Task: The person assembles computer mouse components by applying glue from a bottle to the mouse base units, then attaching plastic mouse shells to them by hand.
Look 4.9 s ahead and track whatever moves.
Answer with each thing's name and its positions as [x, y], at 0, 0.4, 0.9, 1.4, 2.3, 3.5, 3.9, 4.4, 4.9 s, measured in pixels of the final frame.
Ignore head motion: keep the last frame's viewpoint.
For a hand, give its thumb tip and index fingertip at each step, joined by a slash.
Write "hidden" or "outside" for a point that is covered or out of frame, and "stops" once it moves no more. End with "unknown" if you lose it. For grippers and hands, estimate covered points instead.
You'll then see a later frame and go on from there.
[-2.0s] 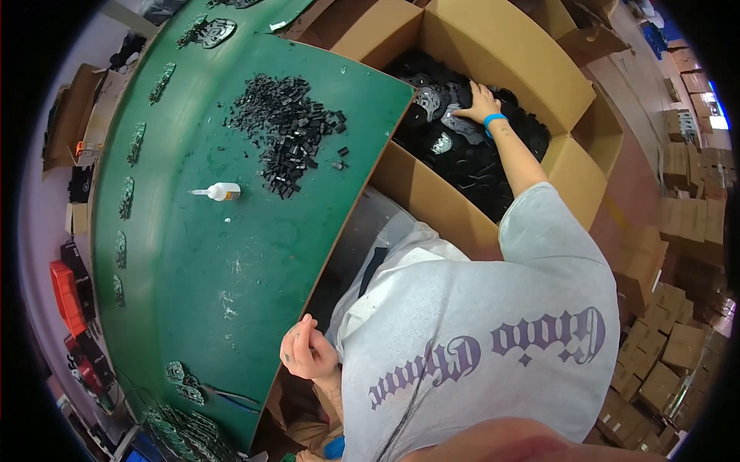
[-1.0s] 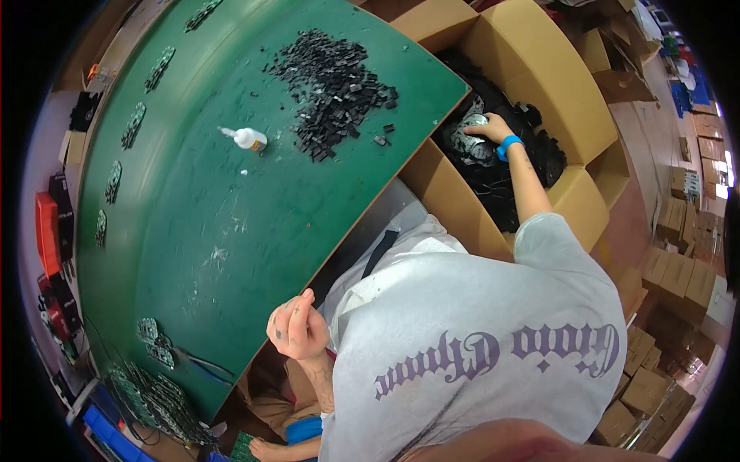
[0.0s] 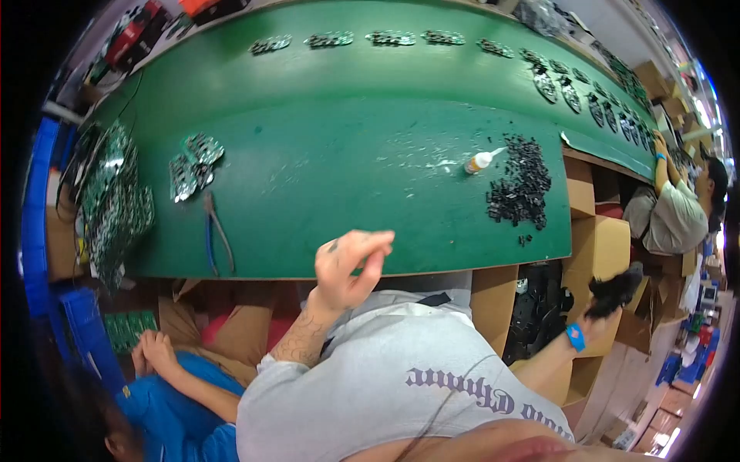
white glue bottle: [480, 162] [480, 162] [480, 162] [480, 162] [480, 162] [548, 117] [555, 130] stops
black plastic mouse base: hidden hidden [279, 100] [279, 100] [279, 100] [380, 107] [403, 127] [403, 135] [403, 135]
black plastic mouse base: hidden hidden [370, 163] [370, 163] [372, 109] [447, 152] stops
black plastic mouse base: hidden [293, 153] [304, 213] [356, 231] stops
black plastic mouse base: [613, 291] [348, 154] [414, 173] [432, 215] [453, 223] stops
left hand: [377, 252]/[385, 230] [299, 185]/[282, 163] [290, 226]/[294, 221] [324, 221]/[347, 216] [316, 118]/[311, 98] [360, 136]/[371, 116] [400, 159]/[409, 136] [426, 199]/[443, 174] [436, 206]/[444, 175]
right hand: [616, 303]/[615, 285] [352, 140]/[364, 113] [428, 167]/[446, 149] [452, 217]/[463, 208] [397, 111]/[397, 115] [537, 117]/[540, 112] [531, 134]/[532, 131] [576, 158]/[576, 156] [545, 173]/[540, 167]

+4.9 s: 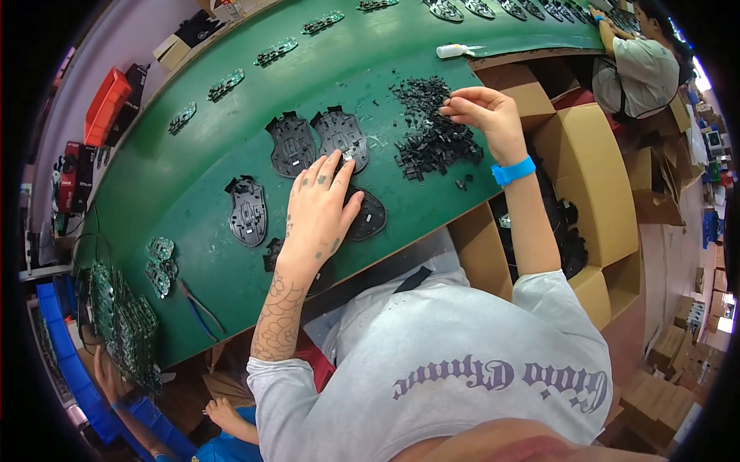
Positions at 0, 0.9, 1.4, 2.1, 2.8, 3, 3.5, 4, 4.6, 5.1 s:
black plastic mouse base: [341, 136] [345, 142] [347, 142] [340, 160] stops
black plastic mouse base: [364, 215] [364, 215] [364, 215] [330, 221] [328, 221] [328, 221] [327, 221] [329, 222] [330, 219] [340, 222]
left hand: [357, 194]/[349, 161] [379, 203]/[378, 166] [375, 207]/[375, 169] [375, 258]/[380, 229] unknown
right hand: [455, 100]/[449, 96] [378, 146]/[375, 140] [397, 89]/[396, 84] [399, 106]/[399, 101] [381, 218]/[372, 213] [378, 218]/[370, 214] [377, 220]/[374, 215] [376, 219]/[375, 213] [368, 220]/[372, 212] [420, 106]/[416, 100]

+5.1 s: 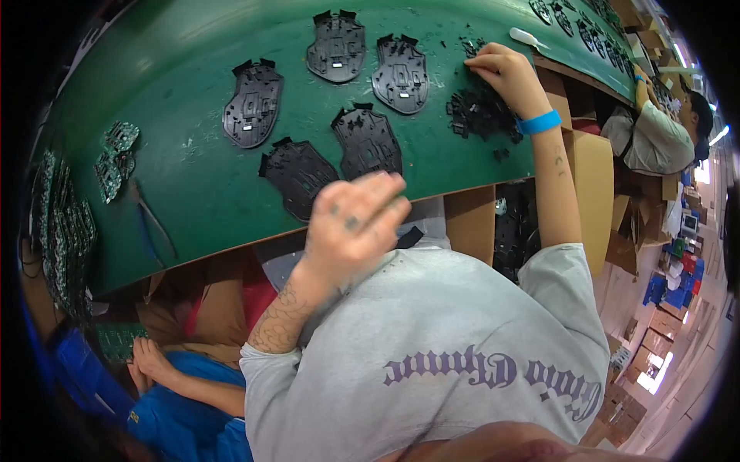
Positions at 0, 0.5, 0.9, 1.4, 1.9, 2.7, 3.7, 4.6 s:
left hand: [385, 222]/[405, 207] [465, 305]/[470, 305] [468, 300]/[473, 301] [468, 297]/[475, 295] [459, 296]/[465, 298] [477, 294]/[478, 292] [462, 288]/[478, 282] [266, 172]/[265, 134]
right hand: [473, 68]/[472, 62] [381, 48]/[375, 44] [368, 56]/[367, 50] [365, 58]/[366, 51] [365, 57]/[373, 51] [478, 60]/[483, 58] [343, 77]/[339, 71] [288, 109]/[284, 102]

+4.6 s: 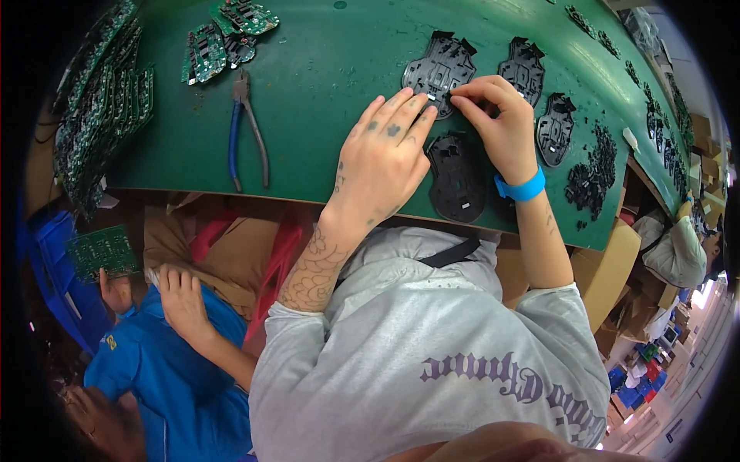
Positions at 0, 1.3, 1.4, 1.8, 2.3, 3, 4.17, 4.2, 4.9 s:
left hand: [413, 145]/[433, 110] [401, 122]/[431, 90] [401, 121]/[432, 89] [425, 219]/[455, 202] [435, 232]/[465, 217] [438, 231]/[467, 215] [432, 222]/[457, 204] [433, 219]/[456, 201] [487, 233]/[505, 227]
right hand: [459, 100]/[458, 91] [590, 122]/[590, 114] [585, 126]/[584, 119] [585, 144]/[587, 137] [480, 199]/[483, 191] [480, 196]/[485, 189] [595, 157]/[597, 152] [593, 156]/[595, 150] [537, 202]/[540, 194]

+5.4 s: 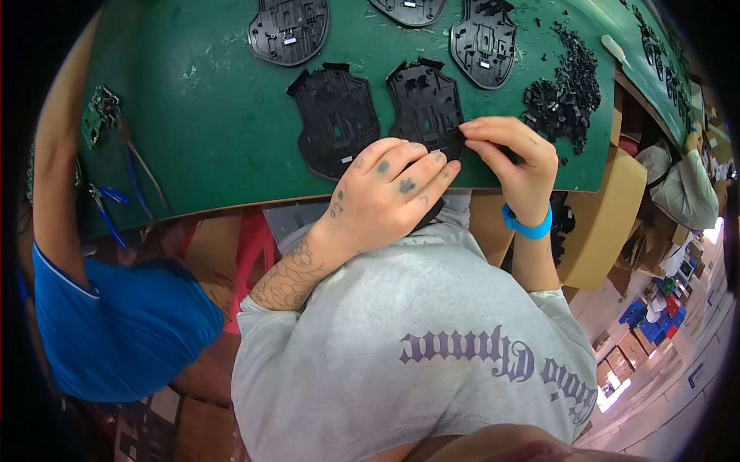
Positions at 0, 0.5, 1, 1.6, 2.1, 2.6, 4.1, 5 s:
white glue bottle: [614, 49] [614, 49] [610, 53] [622, 65] [571, 88] [566, 85] [531, 9] [528, 134]
left hand: [424, 183]/[452, 167] [421, 189]/[434, 183] [347, 161]/[369, 150] [305, 169]/[318, 155] [309, 169]/[321, 152] [311, 168]/[321, 154] [316, 167]/[329, 154] unknown
right hand: [471, 142]/[468, 130] [510, 110]/[513, 104] [613, 65]/[618, 51] [625, 63]/[606, 51] [545, 60]/[554, 77] [537, 58]/[549, 77] outside/[513, 4] [503, 104]/[521, 131]

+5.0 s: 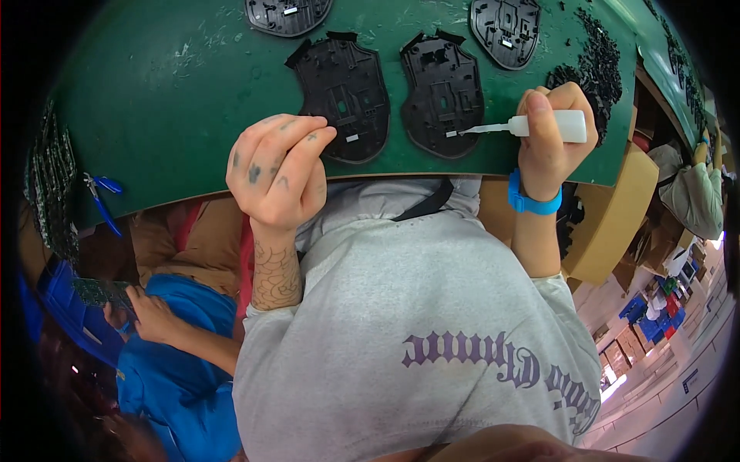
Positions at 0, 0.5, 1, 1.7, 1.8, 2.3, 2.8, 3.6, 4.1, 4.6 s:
white glue bottle: [550, 126] [548, 123] [554, 120] [559, 115] [556, 118] [459, 104] [457, 101] outside outside outside
right hand: [525, 91]/[542, 121] [520, 86]/[539, 119] [531, 84]/[542, 113] [535, 83]/[541, 105] [539, 81]/[540, 105] [391, 87]/[439, 98] [387, 83]/[435, 95] outside outside outside

